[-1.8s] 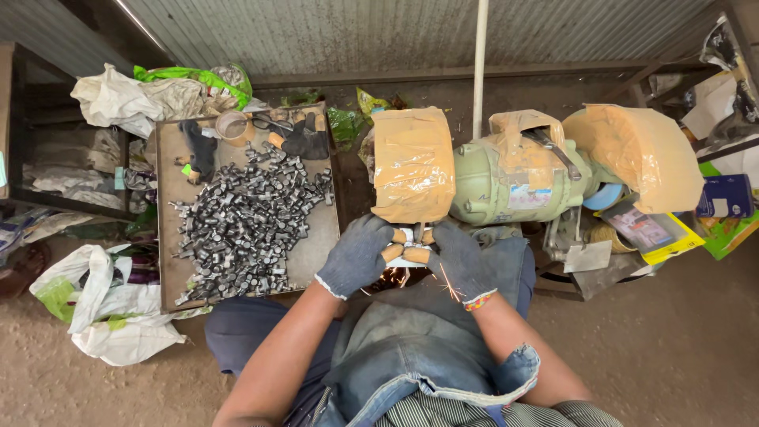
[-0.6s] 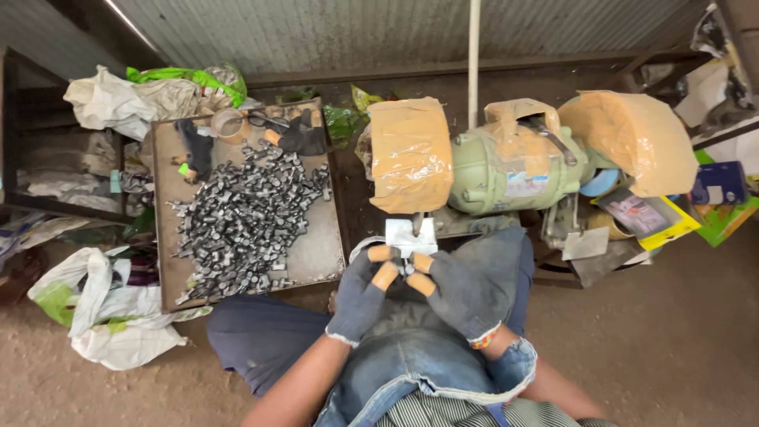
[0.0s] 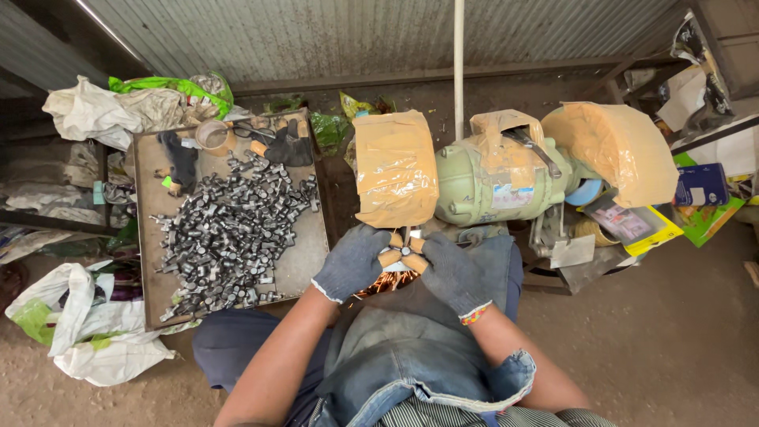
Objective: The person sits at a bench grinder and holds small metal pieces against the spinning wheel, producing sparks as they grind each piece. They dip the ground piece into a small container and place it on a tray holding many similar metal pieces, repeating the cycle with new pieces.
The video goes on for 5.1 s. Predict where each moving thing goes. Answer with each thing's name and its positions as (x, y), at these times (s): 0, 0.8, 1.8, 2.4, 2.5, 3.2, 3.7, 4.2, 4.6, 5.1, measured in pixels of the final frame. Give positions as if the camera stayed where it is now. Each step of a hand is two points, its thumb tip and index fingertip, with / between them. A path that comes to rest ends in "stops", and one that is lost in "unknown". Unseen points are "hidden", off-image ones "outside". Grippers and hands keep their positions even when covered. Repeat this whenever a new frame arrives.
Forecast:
small metal piece: (406, 249) (404, 273) hidden hidden hidden hidden hidden hidden hidden hidden
left hand: (396, 257)/(394, 244) (397, 285)/(393, 271) (396, 263)/(388, 243) (397, 254)/(395, 243) (396, 252)/(393, 242) (357, 298)/(362, 294) (301, 276)/(304, 265) (404, 277)/(393, 250) (403, 254)/(400, 239) (403, 255)/(400, 244)
right hand: (407, 260)/(407, 242) (411, 276)/(422, 255) (414, 269)/(416, 254) (407, 256)/(412, 241) (404, 255)/(411, 242) (405, 298)/(410, 281) (402, 304)/(409, 287) (419, 270)/(424, 250) (411, 261)/(418, 247) (414, 260)/(413, 244)

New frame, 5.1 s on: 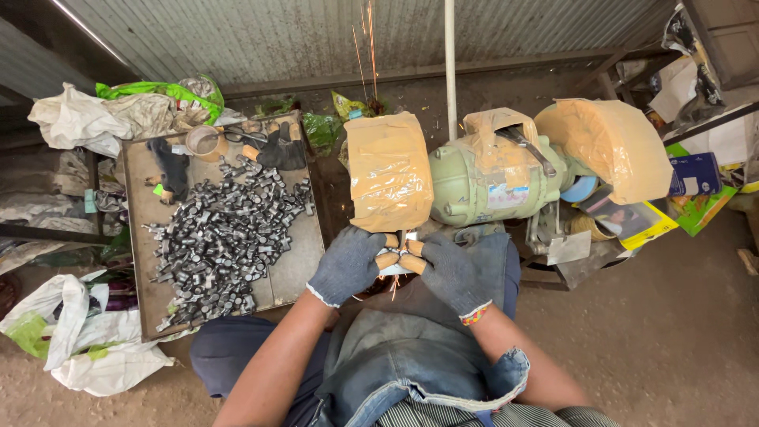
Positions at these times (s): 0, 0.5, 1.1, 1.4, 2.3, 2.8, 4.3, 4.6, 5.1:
small metal piece: (402, 249) (397, 250) (394, 294) hidden hidden hidden hidden hidden hidden
pile of small metal pieces: (225, 240) (225, 240) (225, 240) (217, 243) (212, 248) (223, 248) (251, 259) (256, 259) (246, 264)
left hand: (392, 259)/(390, 247) (385, 258)/(383, 248) (386, 306)/(380, 288) (323, 213)/(299, 189) (316, 264)/(306, 245) (268, 163)/(228, 133) (236, 184)/(195, 162) (251, 203)/(236, 197) (281, 232)/(269, 230)
right hand: (405, 264)/(403, 247) (397, 260)/(402, 244) (410, 305)/(410, 293) (443, 303)/(450, 289) (439, 292)/(450, 276) (438, 283)/(452, 268) (433, 278)/(447, 264) stops

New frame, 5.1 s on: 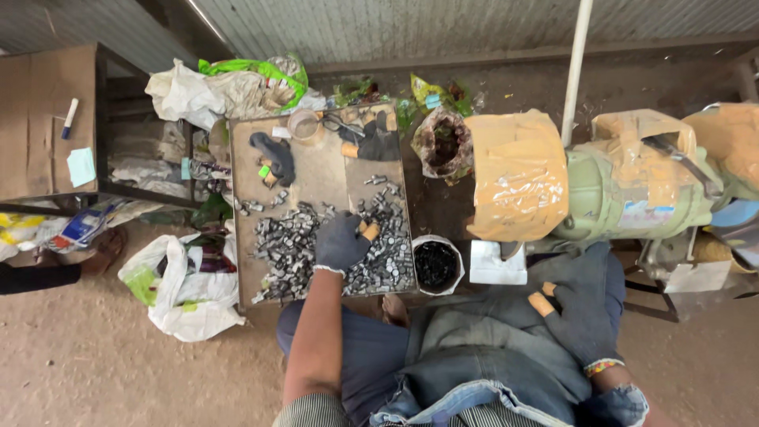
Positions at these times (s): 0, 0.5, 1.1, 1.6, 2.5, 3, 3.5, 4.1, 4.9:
pile of small metal pieces: (332, 251) (339, 248) (346, 248) (348, 249) (332, 247) stops
left hand: (378, 228)/(365, 224) (316, 208)/(268, 192) (319, 198)/(291, 189) (349, 216)/(329, 208) (397, 236)/(382, 235) (381, 254)/(364, 231) (456, 349)/(457, 335) (487, 408)/(490, 383) (469, 353)/(461, 336)
right hand: (533, 299)/(545, 285) (530, 300)/(546, 287) (524, 290)/(538, 277) (529, 294)/(543, 283) (530, 300)/(544, 285) (451, 344)/(430, 325) (470, 380)/(451, 360) (512, 360)/(508, 343) (499, 349)/(495, 327)

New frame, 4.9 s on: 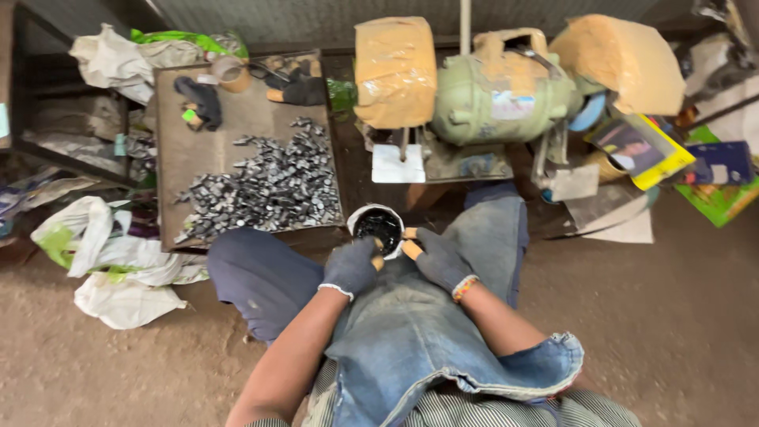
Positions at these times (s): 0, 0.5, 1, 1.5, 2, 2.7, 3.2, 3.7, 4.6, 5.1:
small metal piece: hidden hidden (379, 185) (402, 153) (402, 160) (401, 191) hidden hidden hidden hidden
small metal piece: hidden hidden hidden hidden hidden hidden hidden (375, 179) (403, 159) (395, 160)
left hand: (380, 255)/(374, 244) (285, 185)/(288, 168) (378, 202)/(370, 177) (396, 156)/(391, 142) (389, 170)/(386, 161) (390, 206)/(389, 189) (309, 177)/(306, 155) (382, 190)/(372, 173) (379, 167)/(386, 156) (375, 167)/(379, 153)
right hand: (403, 243)/(403, 230) (401, 221)/(403, 210) (384, 190)/(382, 176) (404, 166)/(410, 153) (402, 164)/(404, 153) (399, 197)/(406, 181) (394, 220)/(405, 214) (388, 200)/(387, 177) (405, 167)/(404, 150) (395, 166)/(407, 159)

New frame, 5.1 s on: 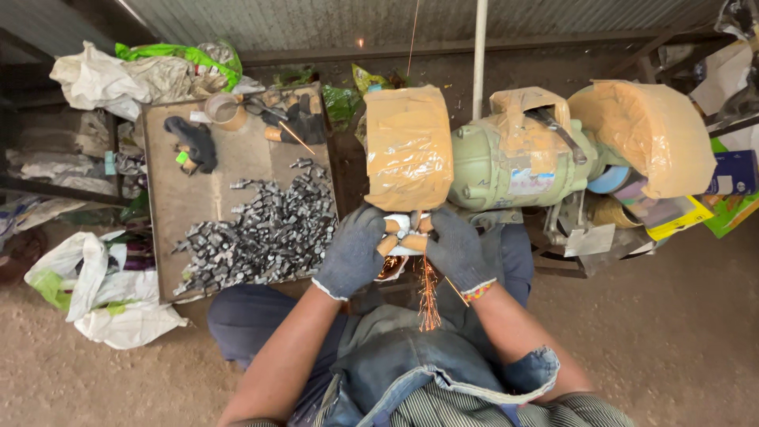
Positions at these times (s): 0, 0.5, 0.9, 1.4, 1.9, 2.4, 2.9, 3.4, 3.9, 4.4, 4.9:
small metal piece: hidden hidden hidden (409, 247) (414, 232) (410, 229) (410, 263) hidden hidden hidden hidden
left hand: (385, 243)/(389, 228) (353, 271)/(355, 250) (305, 230)/(311, 217) (396, 249)/(384, 224) (403, 239)/(396, 226) (391, 240)/(394, 228) (394, 278)/(394, 258) (295, 237)/(299, 230) (406, 245)/(398, 222) (386, 243)/(396, 229) (386, 244)/(382, 228)
right hand: (406, 240)/(418, 228) (410, 283)/(415, 267) (402, 293)/(415, 280) (420, 260)/(429, 238) (417, 244)/(418, 225) (411, 239)/(415, 220) (411, 275)/(419, 253) (406, 292)/(402, 268) (426, 254)/(425, 234) (414, 244)/(416, 225) (403, 239)/(415, 229)

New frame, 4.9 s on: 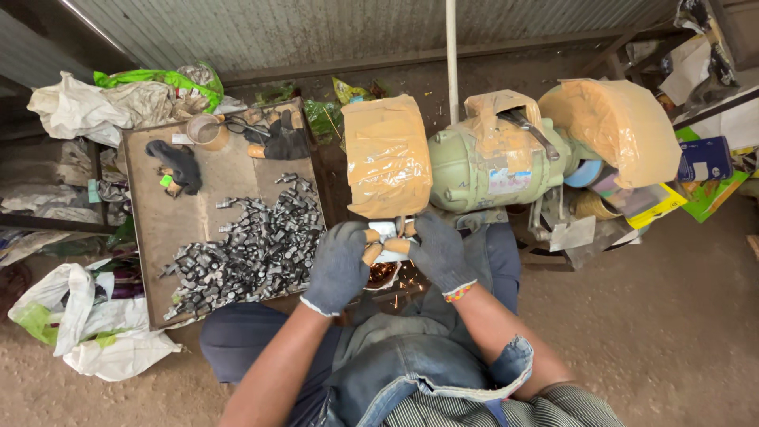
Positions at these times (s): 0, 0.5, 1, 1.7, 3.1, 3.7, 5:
small metal piece: (391, 237) (409, 317) hidden hidden hidden hidden hidden
small metal piece: hidden hidden hidden (411, 273) (393, 240) (402, 303) hidden
left hand: (374, 251)/(368, 235) (389, 329)/(390, 304) (311, 300)/(311, 283) (393, 300)/(401, 276) (374, 256)/(374, 242) (386, 314)/(381, 291) (385, 267)/(376, 243)
right hand: (389, 244)/(401, 234) (408, 329)/(409, 298) (415, 306)/(424, 287) (398, 280)/(394, 256) (390, 250)/(403, 232) (408, 318)/(415, 290) (414, 263)/(427, 255)

